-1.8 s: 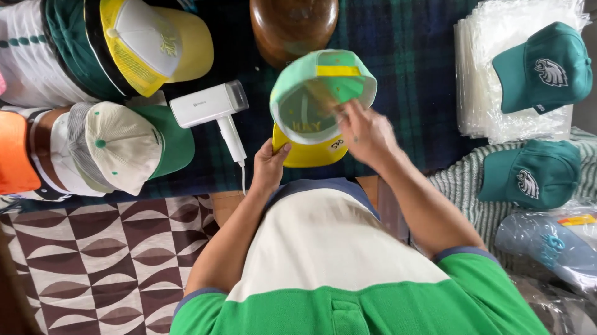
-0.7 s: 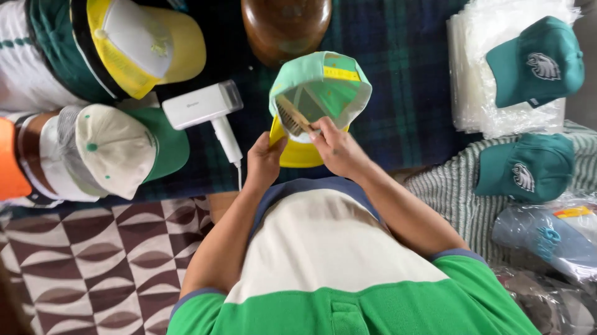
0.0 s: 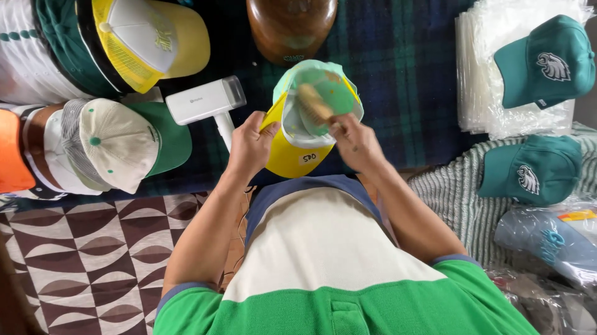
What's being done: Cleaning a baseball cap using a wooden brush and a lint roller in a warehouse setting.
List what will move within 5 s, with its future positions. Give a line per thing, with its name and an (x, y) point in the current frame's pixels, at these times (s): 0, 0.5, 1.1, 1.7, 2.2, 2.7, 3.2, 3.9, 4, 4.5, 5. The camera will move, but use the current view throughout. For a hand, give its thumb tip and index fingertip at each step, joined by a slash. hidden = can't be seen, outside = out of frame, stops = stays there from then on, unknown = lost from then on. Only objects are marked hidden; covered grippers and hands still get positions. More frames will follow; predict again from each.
mint green cap with yellow brim: (309, 117) (308, 106) (305, 102) (310, 117) (285, 112) (286, 114) (285, 82) (296, 80) (292, 79) (301, 82) (301, 88)
wooden brush: (319, 105) (307, 122) (299, 129) (336, 106) (346, 108) (316, 33) (345, 96) (304, 136) (311, 127) (300, 122) (332, 103)
left hand: (276, 124)/(275, 127) (277, 117)/(274, 120) (272, 116)/(271, 118) (280, 135)/(279, 135) (264, 111)/(260, 113) (278, 76)/(268, 72) (246, 87)/(254, 86) (262, 93)/(269, 95) (260, 95)/(266, 98) (269, 96)/(276, 97) (268, 98)/(275, 106)
right hand: (333, 129)/(331, 118) (331, 139)/(327, 130) (322, 146)/(317, 139) (346, 118)/(347, 110) (358, 139)/(372, 137) (313, 86)/(326, 83) (337, 121)/(345, 123) (320, 155)/(318, 143) (328, 147)/(328, 133) (311, 141)/(307, 126) (340, 132)/(340, 116)

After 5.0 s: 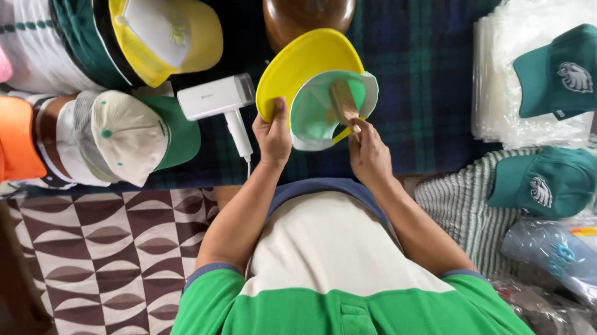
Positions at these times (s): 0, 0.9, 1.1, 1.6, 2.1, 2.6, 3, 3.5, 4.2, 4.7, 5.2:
mint green cap with yellow brim: (315, 89) (311, 85) (308, 81) (305, 85) (310, 92) (322, 87) (311, 82) (314, 100) (328, 93) (332, 92) (335, 96)
wooden brush: (345, 105) (315, 138) (306, 134) (345, 114) (312, 130) (325, 109) (325, 137) (330, 112) (315, 134) (315, 134) (309, 142)
left hand: (281, 99)/(287, 107) (276, 98)/(284, 100) (269, 96)/(276, 92) (272, 93)/(278, 95) (296, 51)/(296, 63) (324, 54)/(318, 53) (316, 33)/(306, 28) (327, 54)/(317, 58) (321, 65)/(315, 70) (322, 64)/(317, 75) (312, 73)/(312, 77)
right hand: (352, 135)/(352, 119) (332, 154)/(328, 145) (327, 156)/(321, 148) (357, 137)/(357, 127) (351, 145)/(326, 133) (338, 130)/(338, 124) (354, 155)/(355, 156) (355, 128)/(341, 117) (340, 151)/(323, 134) (340, 152)/(325, 134) (334, 156)/(327, 144)

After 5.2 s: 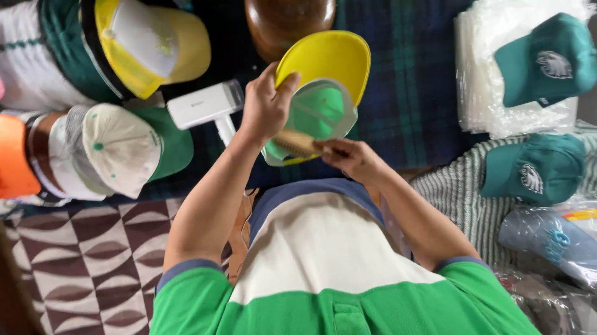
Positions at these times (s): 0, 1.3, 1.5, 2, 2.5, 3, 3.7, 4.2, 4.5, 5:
mint green cap with yellow brim: (318, 95) (311, 89) (306, 88) (310, 92) (305, 98) (315, 87) (305, 89) (302, 110) (297, 110) (311, 100)
wooden brush: (298, 143) (301, 143) (302, 112) (311, 138) (318, 100) (303, 141) (311, 149) (365, 73) (350, 66) (369, 69)
left hand: (294, 74)/(295, 78) (308, 48)/(302, 56) (307, 48)/(296, 34) (310, 50)/(301, 38) (310, 55)/(303, 48) (302, 54)/(298, 59) (267, 77)/(266, 72) (285, 149)/(268, 130) (273, 148)/(274, 134) (290, 134)/(287, 127)
right hand: (324, 155)/(316, 144) (322, 155)/(311, 146) (333, 126)/(318, 114) (331, 149)/(312, 136) (342, 120)/(332, 103) (332, 160)/(324, 147) (331, 162)/(331, 148) (347, 109)/(363, 107) (361, 98)/(374, 103) (368, 98)/(375, 97)

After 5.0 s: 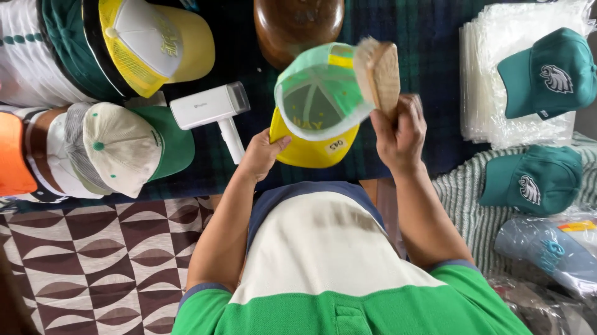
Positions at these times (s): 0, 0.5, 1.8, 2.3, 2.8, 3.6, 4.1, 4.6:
mint green cap with yellow brim: (317, 106) (322, 99) (317, 103) (319, 110) (322, 120) (301, 129) (303, 126) (297, 85)
wooden brush: (380, 80) (315, 123) (316, 125) (345, 95) (315, 127) (332, 123) (316, 58) (343, 88)
left hand: (295, 139)/(292, 132) (299, 142)/(296, 137) (299, 141)/(296, 136) (287, 141)/(285, 137) (289, 137)/(289, 137) (284, 126)/(281, 128) (311, 104)/(318, 83) (259, 96)/(267, 89)
right hand: (378, 109)/(385, 108) (327, 140)/(332, 139) (331, 145)/(334, 142) (356, 125)/(356, 116) (333, 135)/(326, 125) (350, 138)/(351, 132) (326, 103)/(346, 101) (334, 113)/(353, 103)

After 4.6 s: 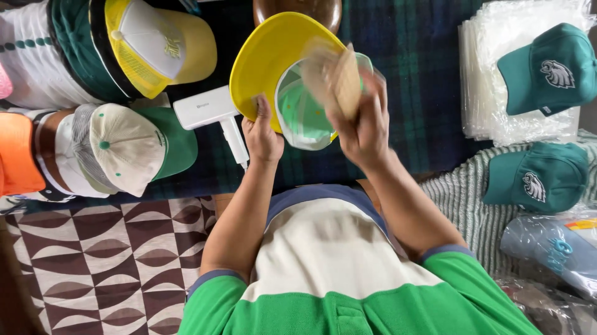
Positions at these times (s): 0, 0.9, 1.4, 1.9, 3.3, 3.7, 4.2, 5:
mint green cap with yellow brim: (294, 81) (296, 79) (293, 77) (294, 78) (313, 92) (311, 109) (312, 127) (314, 125)
wooden brush: (338, 82) (310, 106) (315, 120) (319, 117) (301, 155) (337, 93) (327, 81) (359, 71)
left hand: (258, 93)/(265, 86) (260, 93)/(265, 90) (264, 96)/(268, 95) (264, 78)/(272, 82) (292, 59)/(295, 63) (280, 111)/(277, 104) (290, 127)/(284, 115) (280, 134)/(257, 117)
right hand: (330, 107)/(349, 96) (332, 131)/(329, 118) (332, 144)/(329, 134) (337, 144)/(334, 134) (326, 170)/(314, 159) (346, 129)/(355, 118) (344, 113)/(345, 99) (366, 103)/(376, 85)

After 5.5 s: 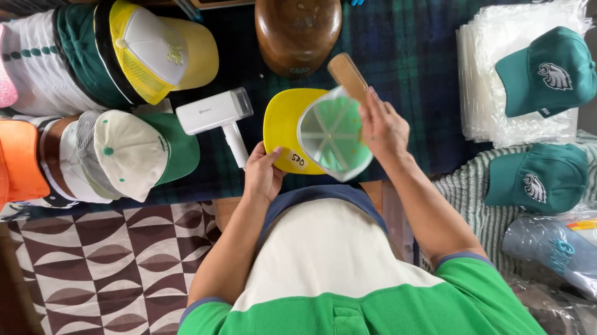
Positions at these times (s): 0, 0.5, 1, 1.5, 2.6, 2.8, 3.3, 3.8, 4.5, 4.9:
mint green cap with yellow brim: (316, 132) (323, 127) (310, 101) (304, 107) (312, 106) (311, 109) (316, 114) (307, 87) (310, 89) (304, 87)
wooden brush: (350, 81) (310, 105) (296, 165) (318, 133) (323, 126) (312, 131) (354, 59) (377, 98) (303, 129) (326, 127)
left hand: (280, 147)/(276, 137) (282, 145)/(279, 138) (257, 127)/(262, 121) (248, 127)/(250, 120) (259, 127)/(265, 120) (259, 132)/(265, 126) (281, 100)/(284, 94) (278, 102)/(284, 99) (279, 111)/(284, 106) (277, 104)/(282, 101)
right hand: (361, 109)/(368, 92) (332, 128)/(329, 113) (325, 176)/(319, 163) (336, 152)/(333, 144) (338, 152)/(338, 142) (323, 144)/(320, 139) (346, 102)/(361, 79) (340, 109)/(352, 110) (320, 153)/(313, 141) (335, 150)/(336, 137)

